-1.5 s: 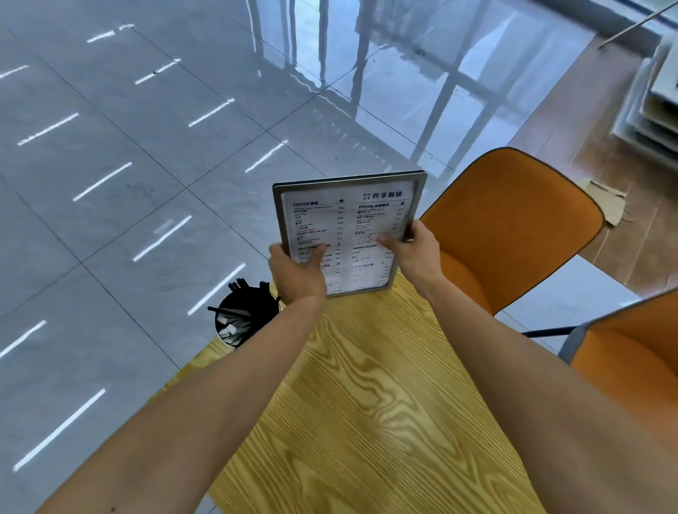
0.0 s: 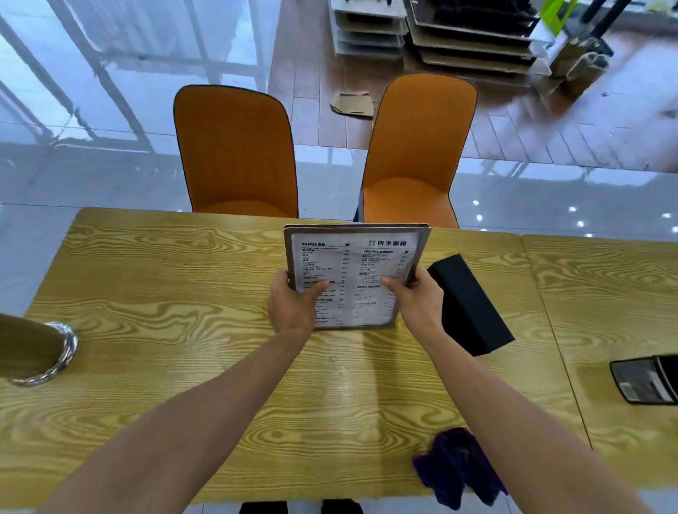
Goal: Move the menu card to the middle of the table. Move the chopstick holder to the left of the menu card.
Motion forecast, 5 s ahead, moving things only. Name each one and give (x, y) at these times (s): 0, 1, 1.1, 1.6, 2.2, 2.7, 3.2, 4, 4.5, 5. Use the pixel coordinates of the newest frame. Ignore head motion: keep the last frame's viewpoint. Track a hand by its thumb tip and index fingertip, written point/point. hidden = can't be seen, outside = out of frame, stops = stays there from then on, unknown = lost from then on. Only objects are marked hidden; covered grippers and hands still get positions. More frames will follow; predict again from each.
metal chopstick holder: (27, 348) (27, 348) (27, 348) (27, 348) (27, 348) (27, 348) (29, 333) (207, 289) (248, 295) (258, 296)
left hand: (332, 279)/(306, 279) (331, 278)/(304, 275) (329, 279)/(303, 275) (318, 295)/(291, 276) (67, 305)/(17, 278) outside outside (183, 302)/(171, 273) (230, 311)/(221, 275) (243, 312)/(234, 271)
right hand: (386, 278)/(396, 271) (383, 281)/(395, 275) (383, 283)/(394, 277) (361, 330)/(374, 329) (109, 331)/(133, 259) outside/(6, 273) outside (183, 301)/(201, 264) (230, 306)/(259, 281) (249, 310)/(274, 298)

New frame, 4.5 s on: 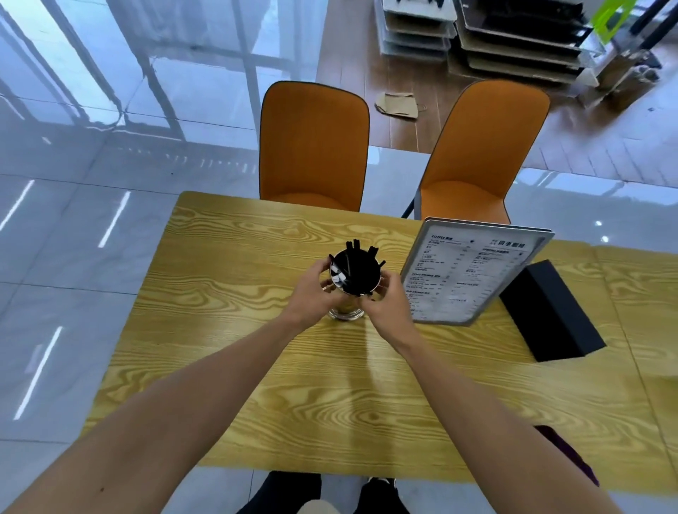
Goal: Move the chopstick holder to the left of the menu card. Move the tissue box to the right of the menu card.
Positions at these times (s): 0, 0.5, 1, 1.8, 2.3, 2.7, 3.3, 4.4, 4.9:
black tissue box: (550, 312) (550, 312) (550, 312) (550, 312) (562, 310) (559, 309) (559, 319) (528, 314) (529, 317)
left hand: (355, 296)/(342, 263) (367, 298)/(352, 260) (358, 316)/(351, 305) (515, 328)/(487, 309) (572, 292)/(538, 265) (556, 295)/(531, 260) (534, 324)/(518, 328) (491, 333)/(476, 329) (489, 335)/(475, 332)
right hand: (352, 293)/(373, 271) (367, 297)/(383, 288) (380, 301)/(394, 295) (530, 311)/(536, 306) (586, 320)/(600, 317) (581, 331)/(580, 334) (587, 345)/(601, 327) (558, 333)/(559, 312) (557, 337)/(558, 316)

